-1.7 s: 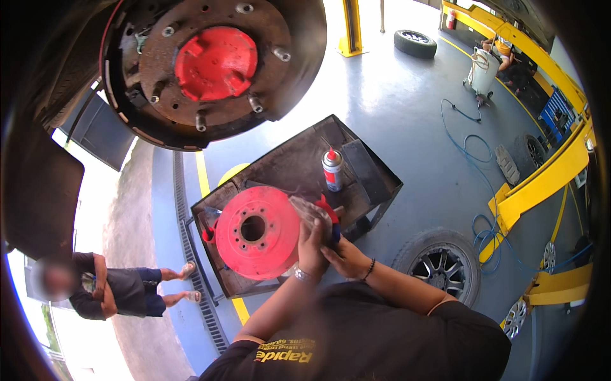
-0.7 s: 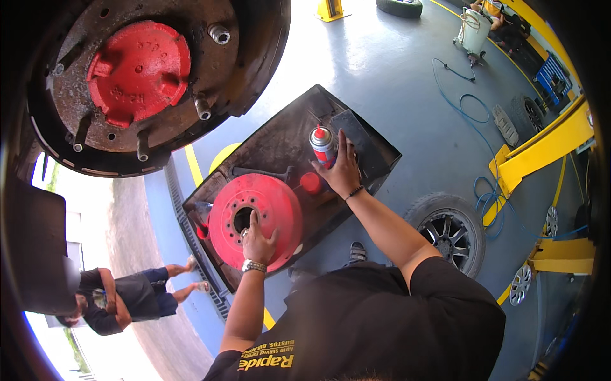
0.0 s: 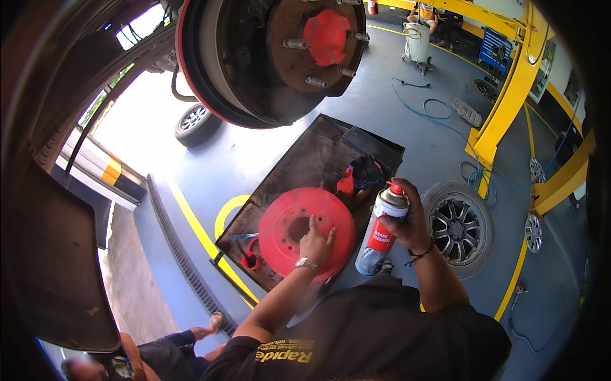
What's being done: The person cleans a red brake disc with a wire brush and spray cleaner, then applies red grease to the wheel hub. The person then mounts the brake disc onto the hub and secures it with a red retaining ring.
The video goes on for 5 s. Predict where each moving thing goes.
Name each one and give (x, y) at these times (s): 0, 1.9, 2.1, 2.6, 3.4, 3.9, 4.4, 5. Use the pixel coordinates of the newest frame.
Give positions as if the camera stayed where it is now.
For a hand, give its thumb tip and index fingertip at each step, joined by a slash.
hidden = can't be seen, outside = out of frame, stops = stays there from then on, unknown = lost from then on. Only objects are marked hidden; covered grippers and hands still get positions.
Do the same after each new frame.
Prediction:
brake cleaner spray can: (381, 231) (254, 173) (431, 59) (430, 41) (420, 68) (408, 133) (407, 204) (360, 274)
left hand: (333, 230)/(311, 216) (334, 234)/(317, 216) (331, 233)/(315, 216) (320, 236)/(303, 221) (304, 240)/(286, 228) (298, 245)/(284, 230) (333, 260)/(312, 237) (334, 265)/(344, 245)
right hand: (386, 213)/(390, 177) (299, 197)/(237, 170) outside (407, 16)/outside (410, 52)/(404, 23) (390, 119)/(383, 88) (392, 209)/(384, 177) (354, 257)/(348, 237)

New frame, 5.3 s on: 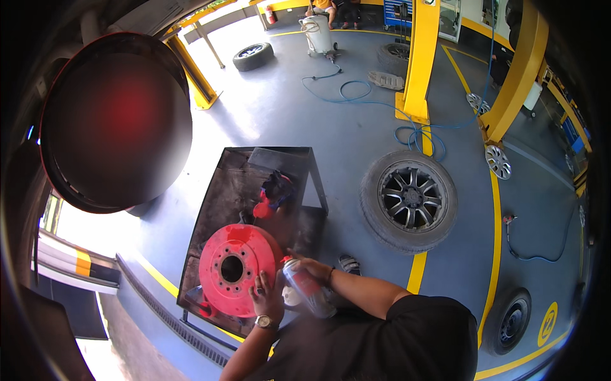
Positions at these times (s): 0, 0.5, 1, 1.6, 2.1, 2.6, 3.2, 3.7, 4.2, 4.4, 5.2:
red brake drum: (240, 270) (229, 260) (189, 258) (187, 257) (184, 257) (182, 257) (181, 256) (181, 257) (182, 257) (180, 257) (214, 248)
brake cleaner spray can: (306, 287) (291, 277) (257, 269) (238, 303) (250, 282) (246, 290) (246, 301) (257, 298) (264, 294) (263, 262) (248, 176)
left hand: (280, 293)/(278, 269) (264, 276)/(249, 250) (183, 269)/(159, 236) (173, 258)/(146, 242) (170, 254)/(144, 246) (157, 254)/(134, 247) (138, 251)/(131, 248) (139, 251)/(132, 248) (144, 252)/(134, 251) (157, 256)/(135, 249) (230, 275)/(191, 263)
right hand: (294, 268)/(286, 253) (273, 249)/(264, 233) (254, 251)/(245, 221) (225, 296)/(214, 276) (243, 281)/(234, 259) (244, 285)/(246, 263) (255, 277)/(256, 254) (262, 276)/(253, 255) (264, 279)/(256, 254) (266, 247)/(273, 212) (245, 170)/(246, 145)

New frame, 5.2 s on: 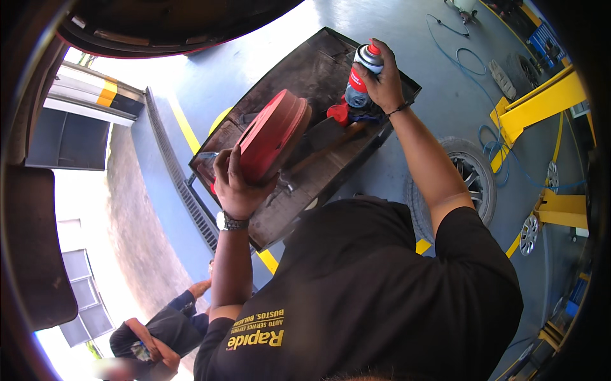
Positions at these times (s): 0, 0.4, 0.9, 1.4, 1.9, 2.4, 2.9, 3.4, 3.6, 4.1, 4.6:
red brake drum: (272, 136) (228, 118) (225, 121) (223, 121) (224, 120) (228, 126) (267, 136) (267, 150) (263, 149) (286, 157) (280, 158)
brake cleaner spray can: (362, 78) (326, 167) (282, 172) (291, 176) (301, 202) (334, 70) (321, 59) stops
left hand: (271, 170)/(234, 141) (204, 119)/(169, 94) (198, 119)/(165, 99) (193, 114)/(162, 97) (186, 113)/(161, 98) (204, 137)/(172, 112) (263, 180)/(225, 148) (296, 186)/(268, 153) (294, 185)/(265, 147) (257, 124)/(259, 128) (235, 135)/(240, 139)
right hand: (354, 66)/(371, 42) (310, 169)/(309, 140) (278, 188)/(266, 162) (278, 188)/(280, 168) (295, 199)/(295, 166) (319, 71)/(336, 43) (311, 62)/(323, 34) (321, 141)/(323, 132) (300, 140)/(295, 140) (306, 158)/(320, 149) (315, 167)/(330, 150)

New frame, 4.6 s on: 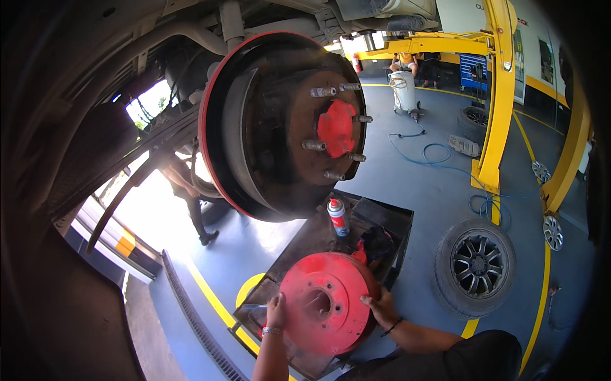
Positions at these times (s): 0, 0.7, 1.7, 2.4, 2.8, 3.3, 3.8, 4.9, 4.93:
red brake drum: (327, 303) (490, 205) (459, 171) (377, 128) (370, 129) (378, 139) (387, 158) (334, 160) (335, 163)
right hand: (362, 296)/(367, 282) (497, 232)/(475, 200) (467, 185)/(452, 142) (426, 174)/(405, 141) (416, 171)/(384, 140) (422, 169)/(392, 140) (428, 166)/(400, 136) (395, 142)/(378, 114) (394, 140)/(377, 112)

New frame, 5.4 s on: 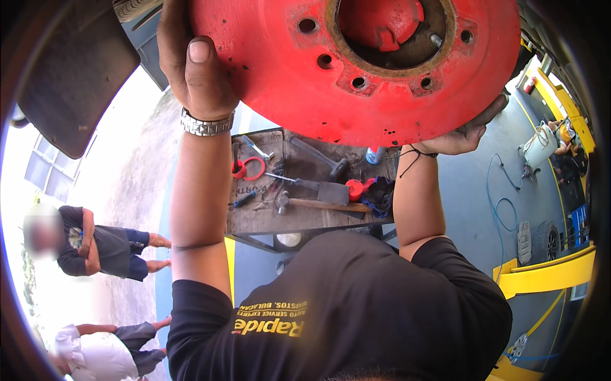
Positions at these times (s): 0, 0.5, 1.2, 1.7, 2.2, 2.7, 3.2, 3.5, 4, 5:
red brake drum: (358, 48) (363, 39) (349, 45) (357, 36) (358, 33) (371, 57) (356, 34) (343, 55) (359, 17) (353, 16)
right hand: (486, 121)/(504, 89) (437, 147)/(439, 104) (433, 123)/(440, 92) (450, 127)/(455, 90) (498, 58)/(475, 36) (515, 86)/(493, 60) (512, 75)/(493, 49) (515, 76)/(498, 51) (513, 79)/(493, 60) (518, 58)/(494, 44)

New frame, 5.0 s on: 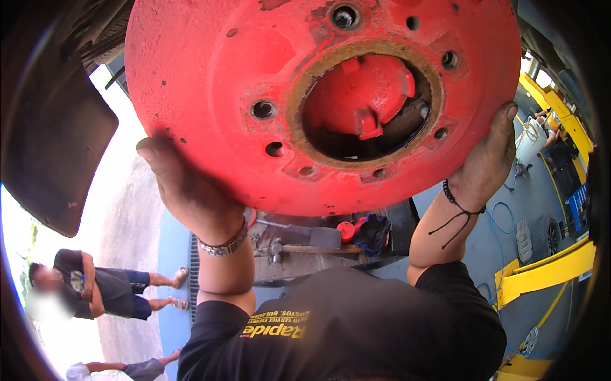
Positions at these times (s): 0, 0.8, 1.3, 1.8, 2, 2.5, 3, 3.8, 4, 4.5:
red brake drum: (327, 95) (331, 76) (336, 71) (336, 64) (337, 63) (337, 66) (339, 78) (335, 68) (333, 67) (331, 62)
left hand: (144, 147)/(161, 110) (139, 124)/(174, 78) (166, 105)/(203, 89) (173, 96)/(207, 83) (166, 98)/(205, 84) (157, 102)/(196, 84) (127, 95)/(151, 86) (171, 121)/(198, 96) (173, 116)/(201, 95) (162, 64)/(170, 68)
right hand: (515, 107)/(487, 83) (506, 73)/(471, 43) (483, 47)/(450, 41) (466, 41)/(446, 39) (468, 39)/(445, 35) (471, 43)/(447, 41) (502, 23)/(472, 21) outside (480, 31)/(452, 37) (448, 77)/(434, 78)

